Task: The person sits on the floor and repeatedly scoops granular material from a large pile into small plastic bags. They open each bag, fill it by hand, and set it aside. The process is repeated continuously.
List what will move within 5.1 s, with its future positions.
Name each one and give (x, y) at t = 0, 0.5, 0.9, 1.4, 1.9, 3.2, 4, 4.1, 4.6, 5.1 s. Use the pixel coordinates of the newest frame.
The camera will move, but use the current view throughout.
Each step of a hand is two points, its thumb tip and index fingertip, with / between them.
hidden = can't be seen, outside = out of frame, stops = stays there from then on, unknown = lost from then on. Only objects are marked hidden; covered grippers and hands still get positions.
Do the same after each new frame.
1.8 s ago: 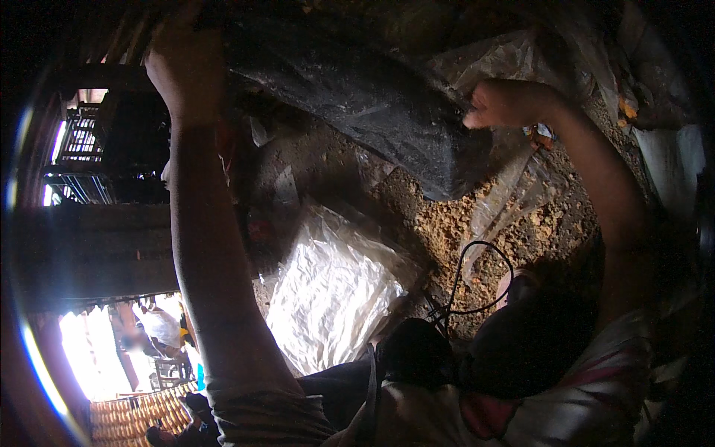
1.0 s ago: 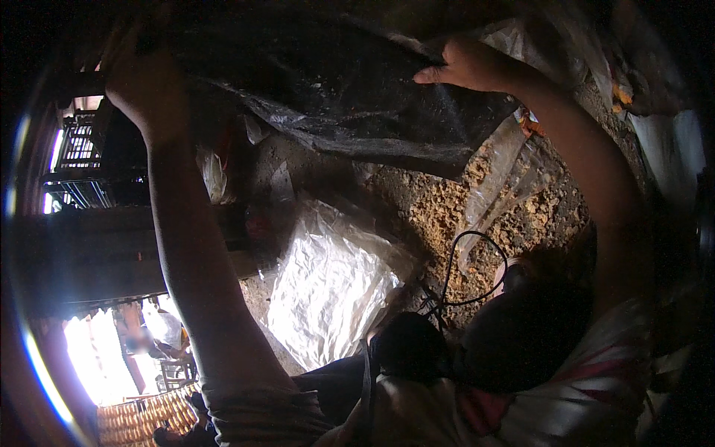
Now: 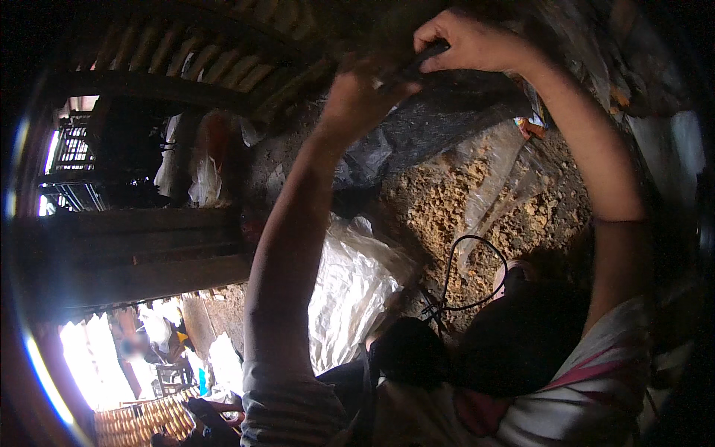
black plastic bag: (419, 123) (418, 109) (401, 121) (283, 182) (245, 318) (321, 296) stops
cloudy translucent plastic bag: (472, 52) (472, 52) (472, 52) (472, 52) hidden (436, 108) (380, 62) (336, 74) (302, 110) (288, 128)
left hand: (387, 74)/(380, 51) (374, 43)/(368, 31) (369, 80)/(359, 68) (225, 185)/(219, 175) (286, 359)/(280, 359) (342, 358)/(342, 359) (318, 162)/(331, 141) (261, 102)/(306, 79) (231, 83)/(243, 61) (183, 55)/(179, 38)
right hand: (422, 69)/(416, 49) (497, 104)/(490, 73) (484, 54)/(481, 36) (400, 28)/(370, 36) (298, 225)/(292, 224) (412, 112)/(389, 89) outside (262, 25)/(269, 12) (310, 193)/(269, 162) outside

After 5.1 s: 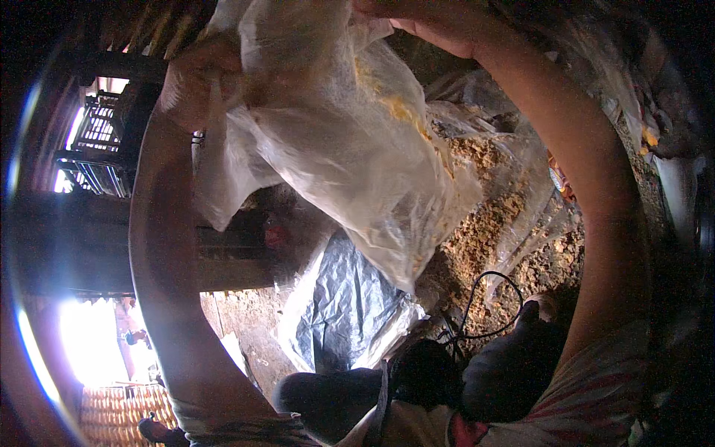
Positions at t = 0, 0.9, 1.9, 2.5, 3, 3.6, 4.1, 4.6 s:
cloudy translucent plastic bag: (341, 140) (341, 123) (357, 106) (357, 89) (336, 94) (335, 86) (473, 145) (507, 141)
left hand: (237, 45)/(233, 26) outside outside outside unknown
right hand: outside (454, 92)/(438, 62) (483, 154)/(482, 125) (488, 141)/(495, 120) (494, 140)/(502, 128) (511, 126)/(510, 125) (510, 97)/(511, 92) (512, 80)/(505, 59)

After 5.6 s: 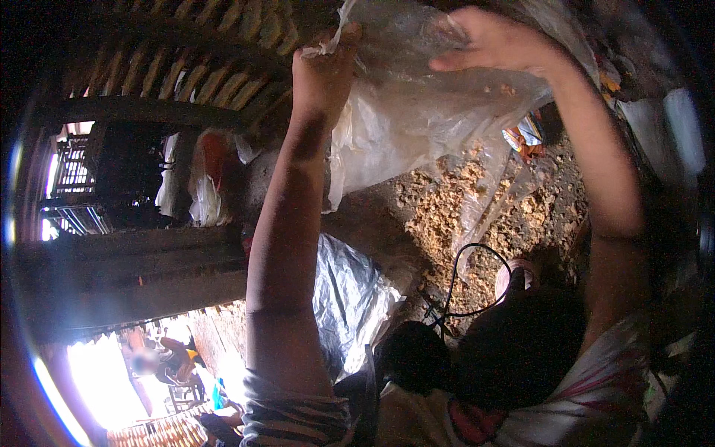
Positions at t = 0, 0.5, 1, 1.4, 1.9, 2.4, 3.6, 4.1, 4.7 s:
cloudy translucent plastic bag: (413, 106) (386, 87) (380, 92) (358, 89) (313, 87) (294, 78) (238, 137) (240, 130) (278, 116)
left hand: (347, 30)/(350, 50) (308, 26)/(297, 21) outside outside outside (102, 47)/(98, 37) (87, 106)/(76, 96) (85, 100)/(91, 86) (105, 74)/(104, 63)
right hand: (451, 76)/(449, 54) (457, 33)/(453, 25) (394, 17)/(395, 12) (418, 54)/(424, 36) (437, 106)/(430, 88) (429, 82)/(421, 69) (264, 112)/(257, 93) (324, 123)/(325, 110) (450, 130)/(448, 113)

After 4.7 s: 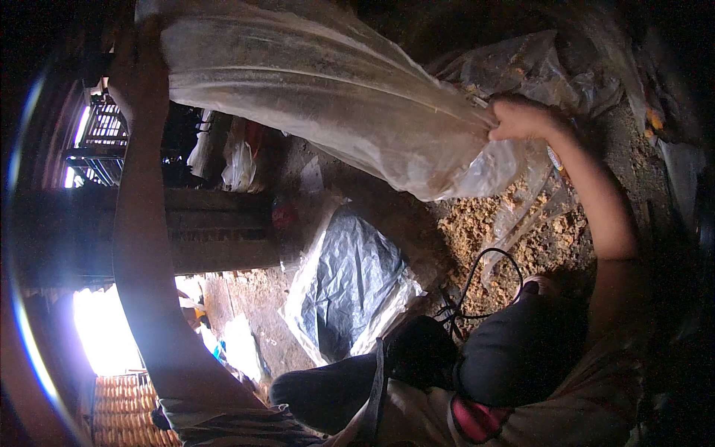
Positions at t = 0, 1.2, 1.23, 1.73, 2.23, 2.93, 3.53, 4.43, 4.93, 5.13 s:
cloudy translucent plastic bag: (330, 95) (321, 254) (324, 259) (363, 287) (357, 286) (363, 282) stops
clear crumb-stained plastic bag: hidden hidden hidden hidden hidden (410, 125) (426, 114) (440, 92) (368, 93) (360, 95)
left hand: (153, 31)/(153, 20) (279, 343)/(277, 338) (287, 345)/(285, 340) (335, 368)/(330, 362) (284, 330)/(282, 322) (358, 322)/(360, 319) (302, 317)/(306, 311) outside (307, 172)/(277, 145) (294, 104)/(294, 90)
right hand: (498, 137)/(498, 120) (382, 228)/(371, 224) (381, 238)/(369, 235) (412, 284)/(402, 280) (405, 264)/(407, 256) (431, 157)/(419, 148) (437, 118)/(435, 112) (447, 82)/(453, 74) (376, 68)/(373, 62) (373, 79)/(368, 73)

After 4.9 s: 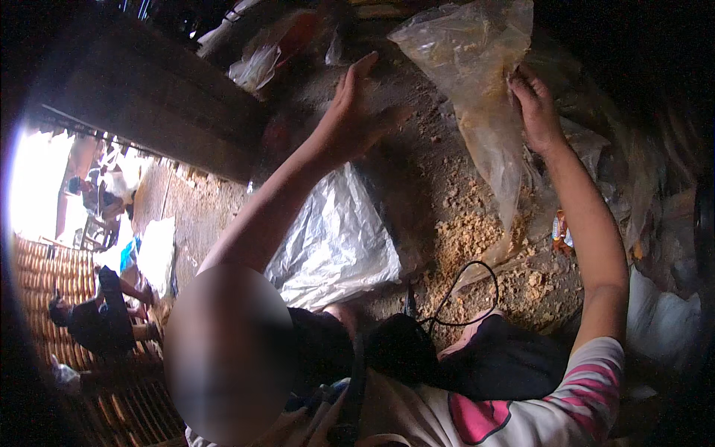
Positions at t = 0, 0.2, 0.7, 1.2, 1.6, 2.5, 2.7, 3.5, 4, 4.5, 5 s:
clear crumb-stained plastic bag: (475, 84) (486, 84) (528, 69) (504, 3) (512, 65) (480, 91) (476, 96) (464, 74) (489, 76) (467, 70) (443, 63)
left hand: (402, 110)/(382, 64) (450, 46)/(440, 34) outside outside outside outside outside outside unknown
right hand: (509, 75)/(500, 67) (513, 84)/(503, 74) (597, 6)/(606, 7) outside outside (533, 60)/(524, 51) (529, 99)/(522, 77) (549, 160)/(550, 154) (543, 85)/(541, 73) (544, 195)/(543, 161) (513, 172)/(515, 163)

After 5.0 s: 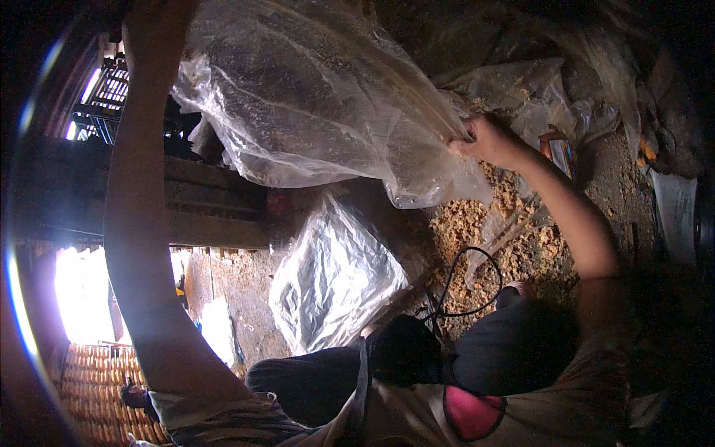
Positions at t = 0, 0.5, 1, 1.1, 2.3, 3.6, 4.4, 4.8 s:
clear crumb-stained plastic bag: (324, 101) (331, 101) (322, 101) (320, 110) (472, 122) (437, 89) (385, 102) (295, 214)
left hand: outside outside (183, 18)/(188, 4) (166, 51)/(170, 37) (446, 54)/(450, 61) outside (244, 91)/(246, 86) (241, 282)/(243, 272)
right hand: (455, 147)/(458, 136) (438, 135)/(444, 121) (461, 137)/(463, 124) (479, 122)/(481, 118) (539, 118)/(536, 86) (486, 121)/(482, 79) (534, 94)/(532, 83) (388, 195)/(350, 204)

